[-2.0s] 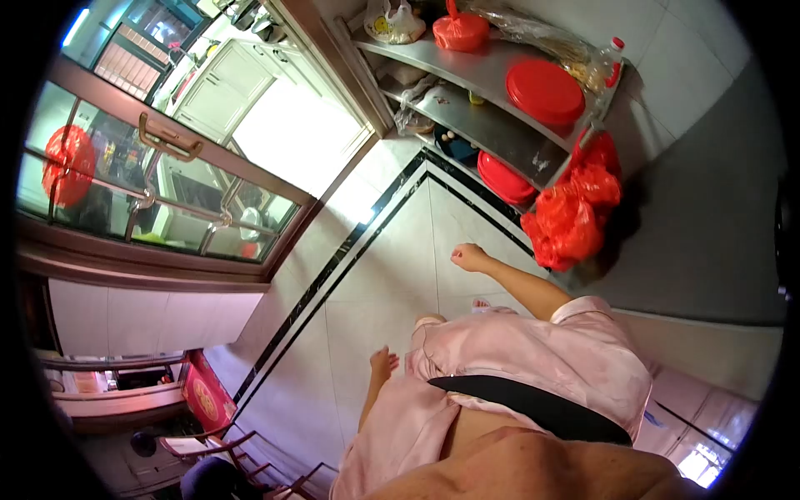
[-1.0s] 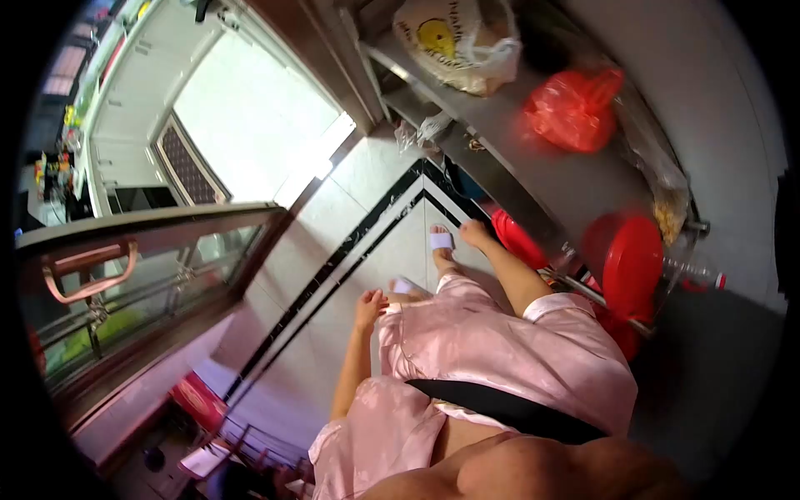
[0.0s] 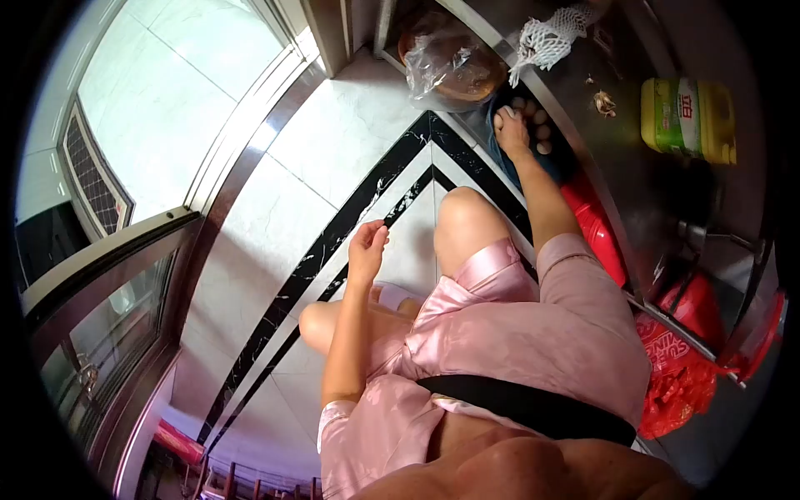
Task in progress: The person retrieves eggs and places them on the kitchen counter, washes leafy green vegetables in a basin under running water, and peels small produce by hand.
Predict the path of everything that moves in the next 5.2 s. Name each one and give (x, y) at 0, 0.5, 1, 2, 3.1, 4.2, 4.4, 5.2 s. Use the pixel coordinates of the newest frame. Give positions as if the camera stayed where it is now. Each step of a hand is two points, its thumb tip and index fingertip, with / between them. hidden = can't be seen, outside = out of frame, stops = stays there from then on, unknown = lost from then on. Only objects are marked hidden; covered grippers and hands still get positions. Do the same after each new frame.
beige egg: hidden (501, 129) (501, 134) (502, 143) (502, 143) (517, 129) (428, 210) (391, 264)
white egg: hidden hidden hidden (513, 146) (520, 139) (526, 155) (451, 208) (383, 240)
left hand: (384, 227)/(384, 222) (388, 237)/(387, 231) (389, 238)/(389, 235) (397, 235)/(396, 232) (397, 231)/(396, 228) (421, 220)/(424, 216) (405, 207)/(425, 200) (365, 238)/(392, 227)
right hand: (496, 126)/(497, 107) (497, 131)/(504, 125) (498, 141)/(503, 130) (512, 157)/(513, 132) (520, 137)/(519, 132) (516, 133)/(515, 127) (436, 226)/(430, 202) (388, 252)/(375, 220)

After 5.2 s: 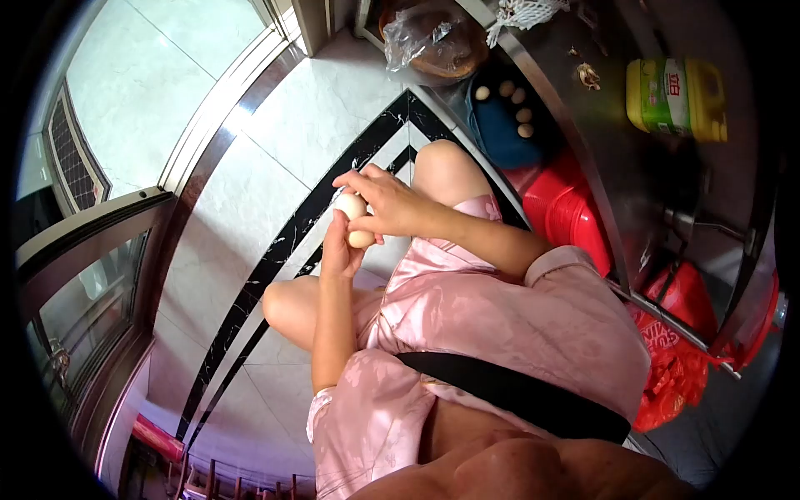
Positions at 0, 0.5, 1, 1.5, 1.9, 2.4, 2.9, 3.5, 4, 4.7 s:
beige egg: (360, 237) (343, 285) outside hidden hidden hidden hidden hidden hidden hidden
white egg: (350, 207) (336, 216) hidden hidden hidden hidden hidden hidden hidden hidden
left hand: (332, 208)/(362, 199) (302, 259)/(346, 236) unknown
right hand: (356, 221)/(342, 185) (334, 243)/(328, 188) unknown

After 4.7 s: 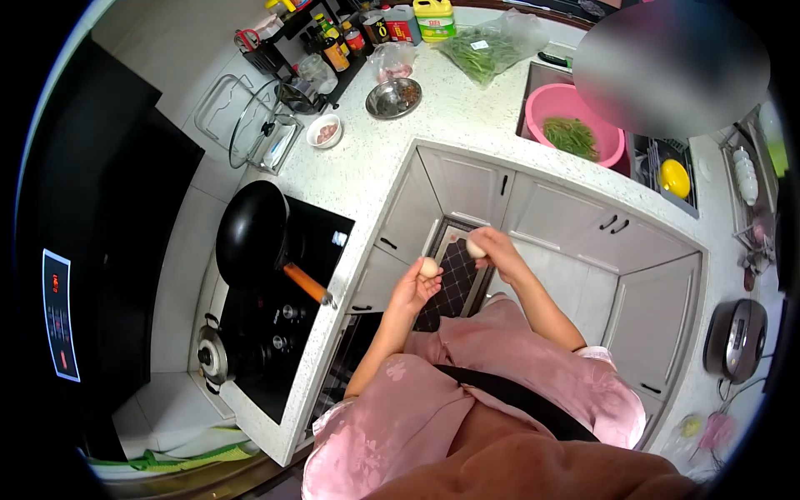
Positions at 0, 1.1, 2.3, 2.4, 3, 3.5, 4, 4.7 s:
beige egg: (429, 267) (365, 197) (299, 119) (287, 128) hidden hidden (284, 133) (284, 133)
left hand: (418, 260)/(433, 266) (355, 202)/(359, 203) (341, 209)/(347, 208) (340, 207)/(347, 209) (345, 226)/(352, 227) (341, 247)/(348, 245) (297, 313)/(279, 316) (283, 299)/(287, 315)
right hand: (478, 231)/(473, 238) (365, 204)/(355, 200) (300, 121)/(299, 117) (289, 131)/(289, 128) (283, 136)/(280, 133) (287, 132)/(276, 126) (290, 131)/(282, 127) (327, 181)/(320, 178)

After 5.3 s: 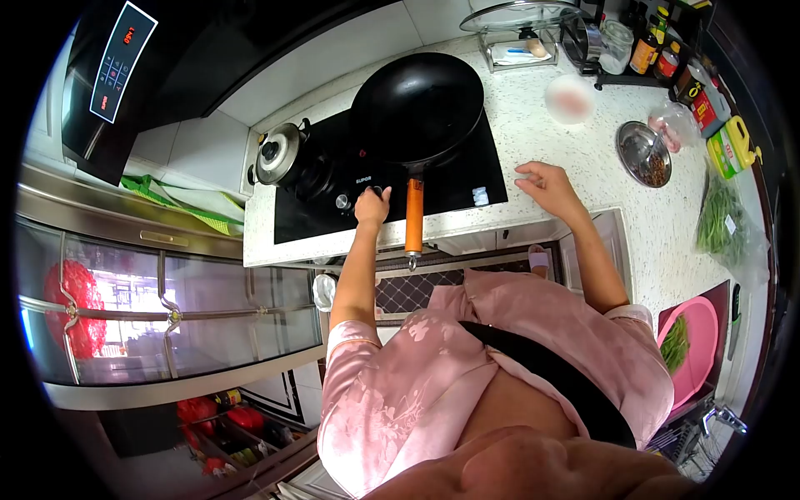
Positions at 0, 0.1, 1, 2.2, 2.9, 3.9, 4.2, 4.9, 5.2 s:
round stove knob: (374, 194) (373, 193) (384, 208) stops
metal spatula: hidden hidden hidden hidden hidden hidden hidden (670, 479) (638, 361)
left hand: (389, 189)/(372, 193) (386, 191)/(368, 189) (406, 193)/(436, 202) (611, 288)/(611, 297) (640, 386)/(635, 385) (641, 483)/(637, 481) (641, 471)/(637, 469) (633, 443)/(627, 443) (635, 344)/(645, 351)
right hand: (521, 183)/(522, 173) (526, 184)/(526, 173) (520, 201)/(522, 191) (656, 304)/(654, 297) (640, 428)/(644, 419) unknown

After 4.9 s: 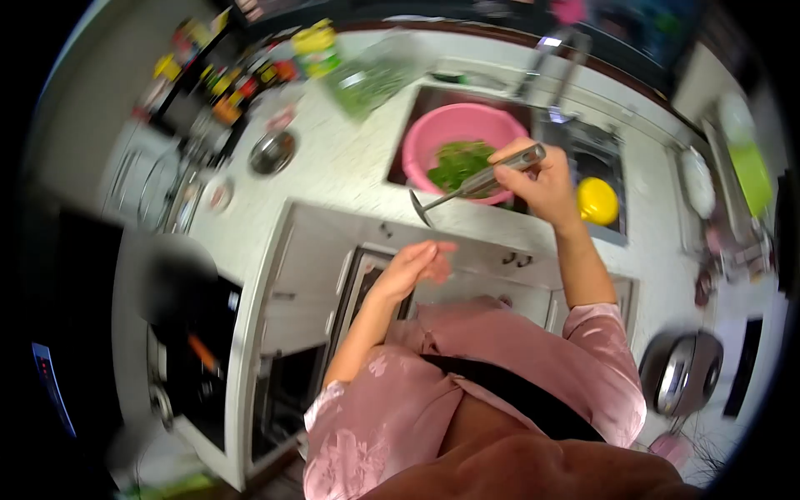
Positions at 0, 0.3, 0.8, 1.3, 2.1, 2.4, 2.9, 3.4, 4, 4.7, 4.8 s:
metal spatula: (472, 185) (315, 237) (208, 243) stops
bunch of leafy greens: (462, 166) (462, 166) (462, 166) (462, 166) (461, 169) (455, 178) (451, 168) (454, 174) (457, 172) (448, 190) (453, 184)
left hand: (433, 246)/(451, 250) (300, 237)/(320, 225) (211, 232)/(220, 228) (205, 235)/(214, 232) (273, 206)/(281, 211) (411, 145)/(413, 150) (428, 164)/(442, 167) (425, 161)/(438, 163) (438, 162)/(447, 169) (445, 175)/(445, 181) (444, 174)/(442, 180)
right hand: (500, 173)/(500, 167) (358, 204)/(355, 202) (333, 188)/(334, 196) (287, 186)/(290, 193) (464, 157)/(480, 147) (460, 181)/(455, 165) (438, 176)/(442, 174) (447, 150)/(452, 139) (443, 161)/(450, 165) (455, 183)/(455, 182) (468, 165)/(469, 165)

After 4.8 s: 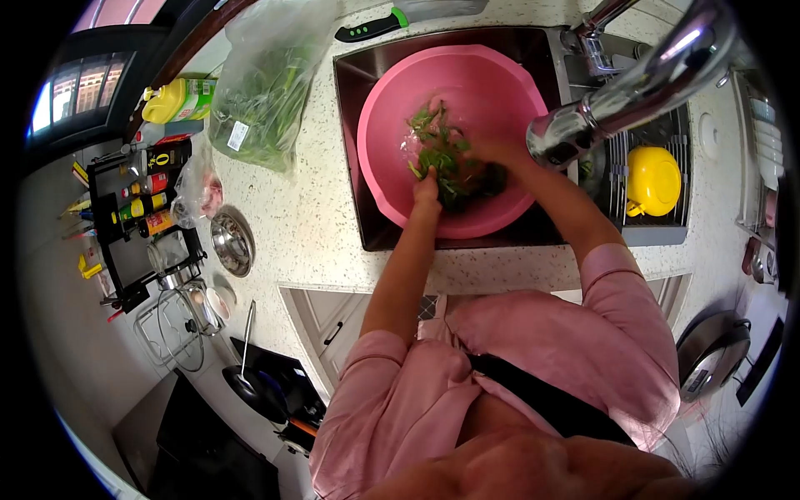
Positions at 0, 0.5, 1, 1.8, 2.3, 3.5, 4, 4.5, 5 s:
bunch of leafy greens: (450, 166) (455, 171) (462, 177) (460, 166) (465, 162) (465, 171) (468, 166) (465, 165) (466, 174)
left hand: (433, 166)/(433, 167) (444, 172)/(437, 169) (445, 176)/(437, 171) (454, 184)/(433, 168) (457, 177)/(439, 166) (426, 162)/(420, 163) (424, 162)/(428, 166) (413, 162)/(417, 165) (447, 180)/(447, 173)
right hand: (462, 156)/(464, 146) (436, 130)/(420, 105) (478, 149)/(478, 129) (426, 89)/(434, 91) (417, 97)/(414, 97) (448, 137)/(451, 136) (472, 136)/(472, 130) (448, 97)/(452, 100) (455, 181)/(459, 171)

